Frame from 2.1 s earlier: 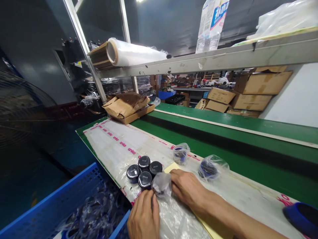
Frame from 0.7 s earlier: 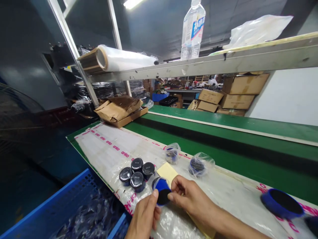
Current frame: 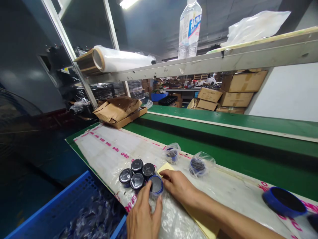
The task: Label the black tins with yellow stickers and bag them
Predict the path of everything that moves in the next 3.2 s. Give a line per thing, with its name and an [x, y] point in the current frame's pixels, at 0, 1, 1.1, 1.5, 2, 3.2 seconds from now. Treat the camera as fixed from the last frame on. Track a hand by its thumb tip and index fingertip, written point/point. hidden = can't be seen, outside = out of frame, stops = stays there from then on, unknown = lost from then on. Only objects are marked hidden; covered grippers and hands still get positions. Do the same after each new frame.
black and blue round tin: [156, 186] [164, 194] [161, 195] [164, 195] [162, 190] [166, 184]
small clear plastic bag: [156, 185] [163, 193] [160, 193] [163, 191] [162, 188] [166, 184]
round tin in clear bag: [199, 165] [199, 165] [199, 165] [199, 165] [199, 165] [193, 173]
left hand: [156, 195]/[150, 182] [167, 197]/[158, 179] [166, 195]/[156, 181] [157, 184]/[157, 182] [154, 181]/[157, 186] [167, 181]/[170, 182]
right hand: [164, 181]/[157, 179] [174, 180]/[171, 174] [171, 182]/[168, 175] [168, 176]/[167, 179] [170, 196]/[163, 190] [196, 163]/[194, 168]

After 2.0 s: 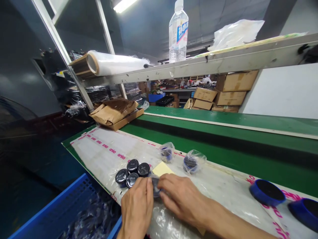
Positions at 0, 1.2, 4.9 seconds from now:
black and blue round tin: [156, 188] [160, 182] hidden
round tin in clear bag: [191, 163] [185, 170] hidden
left hand: [148, 180]/[152, 184] [161, 178]/[164, 180] outside
right hand: [162, 193]/[157, 187] [188, 161]/[186, 165] unknown

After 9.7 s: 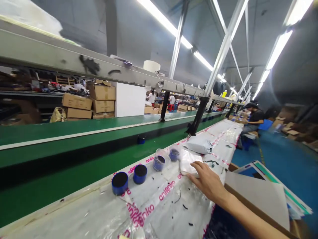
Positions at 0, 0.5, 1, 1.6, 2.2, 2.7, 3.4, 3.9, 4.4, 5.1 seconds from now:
small clear plastic bag: [190, 161] [191, 161] [194, 160] [198, 156] [191, 168] [119, 213] hidden outside hidden hidden
right hand: [189, 170]/[190, 164] [192, 166]/[190, 167] [193, 162]/[194, 167] [201, 157]/[200, 161] [188, 156]/[187, 158] [121, 207]/[129, 195] unknown

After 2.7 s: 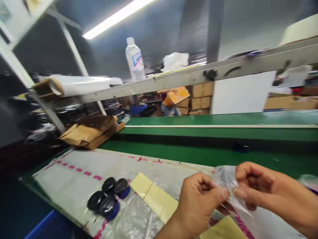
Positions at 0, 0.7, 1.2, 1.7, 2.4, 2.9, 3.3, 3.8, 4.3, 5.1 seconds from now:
small clear plastic bag: [230, 188] [139, 178] [164, 165] [145, 173] [114, 193] [114, 215] [108, 215] [102, 210] [101, 202] [105, 206]
small clear plastic bag: hidden [118, 203] [125, 212] [135, 224] [114, 238] outside outside outside hidden hidden
left hand: [234, 192]/[217, 190] [106, 202]/[110, 199] unknown
right hand: [231, 187]/[237, 185] [150, 168]/[152, 170] [168, 151]/[172, 150] [136, 173]/[145, 162] [119, 176]/[125, 183] [109, 196]/[122, 201] [103, 210]/[120, 207] [115, 192]/[123, 195] [116, 198]/[112, 202] [123, 210]/[117, 208]

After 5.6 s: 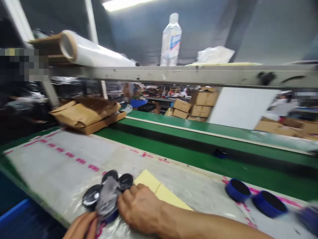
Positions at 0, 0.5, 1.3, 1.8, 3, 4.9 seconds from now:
black and blue round tin: [108, 208] [108, 208] [108, 208] [116, 203] [120, 211] [102, 158]
small clear plastic bag: [108, 197] [114, 197] [119, 185] [117, 195] [121, 204] [106, 158]
right hand: [125, 207]/[127, 205] [129, 209]/[127, 203] [124, 205]/[129, 206] [132, 211]/[128, 206] [130, 205]/[137, 214] [110, 160]/[109, 158]

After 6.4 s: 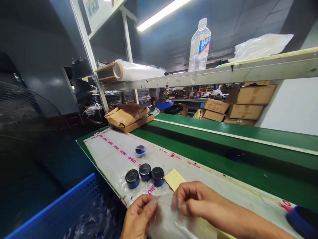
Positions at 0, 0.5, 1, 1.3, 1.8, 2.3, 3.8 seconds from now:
black and blue round tin: [158, 176] [158, 176] [158, 176] [158, 176] [158, 176] [158, 176] [160, 168]
small clear plastic bag: [168, 216] [157, 215] [158, 218] [173, 208] [162, 186] [161, 177] [160, 166]
left hand: [156, 201]/[155, 202] [154, 204]/[156, 194] [152, 205]/[152, 202] [150, 199]/[153, 202] [149, 179]/[150, 183] [149, 179]/[152, 182] [151, 164]/[155, 165]
right hand: [187, 215]/[180, 213] [155, 212]/[155, 199] [155, 220]/[159, 209] [164, 203]/[165, 201] [162, 171]/[163, 174] [163, 170]/[163, 171] [167, 158]/[165, 159]

